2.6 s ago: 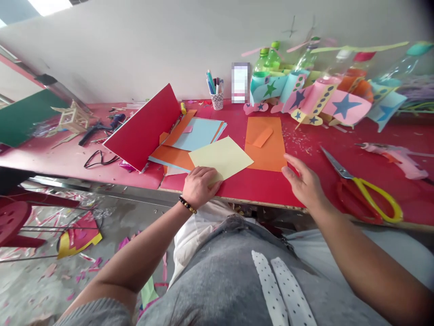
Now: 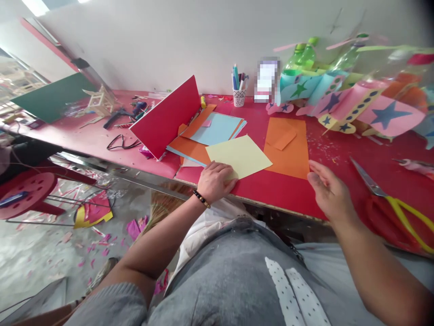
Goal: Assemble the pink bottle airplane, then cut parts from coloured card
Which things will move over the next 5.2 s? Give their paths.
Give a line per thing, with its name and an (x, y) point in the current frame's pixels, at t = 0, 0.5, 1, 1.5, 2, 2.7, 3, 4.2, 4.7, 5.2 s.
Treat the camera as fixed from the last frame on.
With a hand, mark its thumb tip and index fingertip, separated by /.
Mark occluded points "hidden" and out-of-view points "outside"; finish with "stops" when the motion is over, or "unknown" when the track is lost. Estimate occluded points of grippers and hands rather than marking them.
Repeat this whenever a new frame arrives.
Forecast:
pale yellow card sheet: (239, 158) (238, 158) (238, 157) (239, 158) (239, 158) (238, 158) (238, 157) (257, 183) stops
left hand: (236, 180)/(234, 172) (235, 180)/(234, 172) (235, 180)/(234, 172) (235, 179)/(235, 171) (235, 179)/(234, 171) (235, 180)/(235, 172) (235, 180)/(234, 172) (230, 198)/(237, 193) (227, 194)/(235, 190) (229, 193)/(236, 189)
right hand: (309, 176)/(310, 162) (308, 175)/(310, 161) (308, 176)/(310, 161) (309, 176)/(310, 161) (308, 175)/(310, 160) (308, 177)/(309, 162) (308, 178)/(310, 162) (291, 206)/(276, 200) (295, 205)/(282, 196) (300, 203)/(287, 194)

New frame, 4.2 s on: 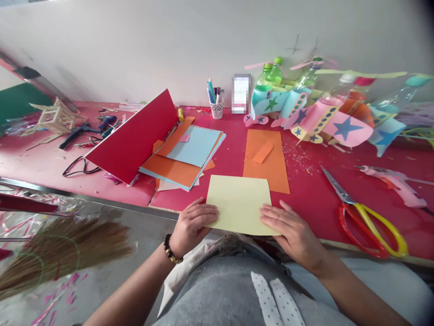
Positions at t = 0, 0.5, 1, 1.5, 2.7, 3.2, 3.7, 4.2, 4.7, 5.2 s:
pale yellow card sheet: (239, 205) (241, 204) (241, 204) (241, 204) (241, 195) (240, 195) (239, 194) (239, 199) (240, 196) (241, 195)
left hand: (213, 224)/(220, 220) (210, 220)/(217, 216) (212, 218)/(219, 214) (210, 215)/(218, 211) (215, 204)/(209, 194) (213, 204)/(209, 192) (215, 207)/(208, 194) (215, 213)/(214, 212) (216, 207)/(215, 209) (218, 205)/(207, 212)
right hand: (275, 226)/(260, 221) (279, 224)/(265, 217) (283, 222)/(270, 215) (285, 223)/(269, 215) (278, 208)/(280, 192) (276, 206)/(270, 201) (277, 210)/(272, 194) (271, 215)/(274, 219) (270, 210)/(279, 220) (269, 211)/(275, 216)

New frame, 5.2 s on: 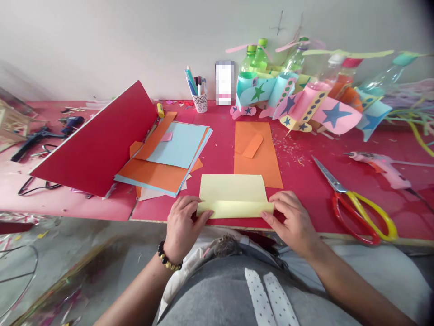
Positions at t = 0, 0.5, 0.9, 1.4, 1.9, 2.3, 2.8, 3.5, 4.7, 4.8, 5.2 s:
pale yellow card sheet: (233, 197) (235, 202) (235, 203) (236, 203) (236, 203) (236, 205) (236, 207) (240, 196) (240, 196) (240, 197) (239, 199)
left hand: (209, 209)/(198, 219) (210, 211)/(197, 221) (210, 211)/(197, 222) (209, 211)/(197, 223) (209, 211)/(197, 223) (209, 215)/(205, 214) (204, 222)/(209, 222) (211, 213)/(209, 214) (214, 216)/(226, 209) (218, 222)/(233, 213) (229, 239)/(243, 219)
right hand: (264, 211)/(270, 215) (266, 214)/(274, 226) (266, 216)/(277, 228) (266, 218)/(279, 229) (265, 217)/(279, 228) (266, 219)/(274, 224) (269, 225)/(273, 231) (271, 212)/(276, 218) (271, 211)/(268, 208) (270, 212)/(264, 215) (273, 227)/(260, 214)

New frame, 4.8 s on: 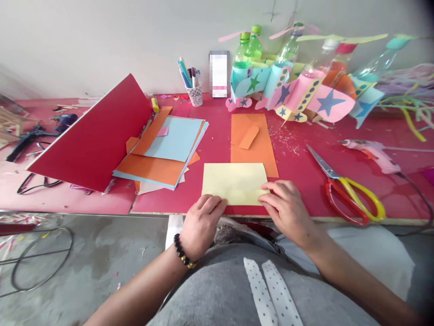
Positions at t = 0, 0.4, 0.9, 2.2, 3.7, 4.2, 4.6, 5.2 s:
pale yellow card sheet: (235, 184) (235, 186) (235, 187) (248, 182) stops
left hand: (216, 211)/(230, 202) (227, 226)/(239, 207) (227, 223)/(238, 206) (201, 220)/(211, 205) (199, 215)/(207, 205) (216, 214)/(226, 204) stops
right hand: (265, 199)/(260, 203) (269, 213)/(256, 202) (258, 225)/(256, 201) (266, 226)/(262, 206) (282, 221)/(273, 201) stops

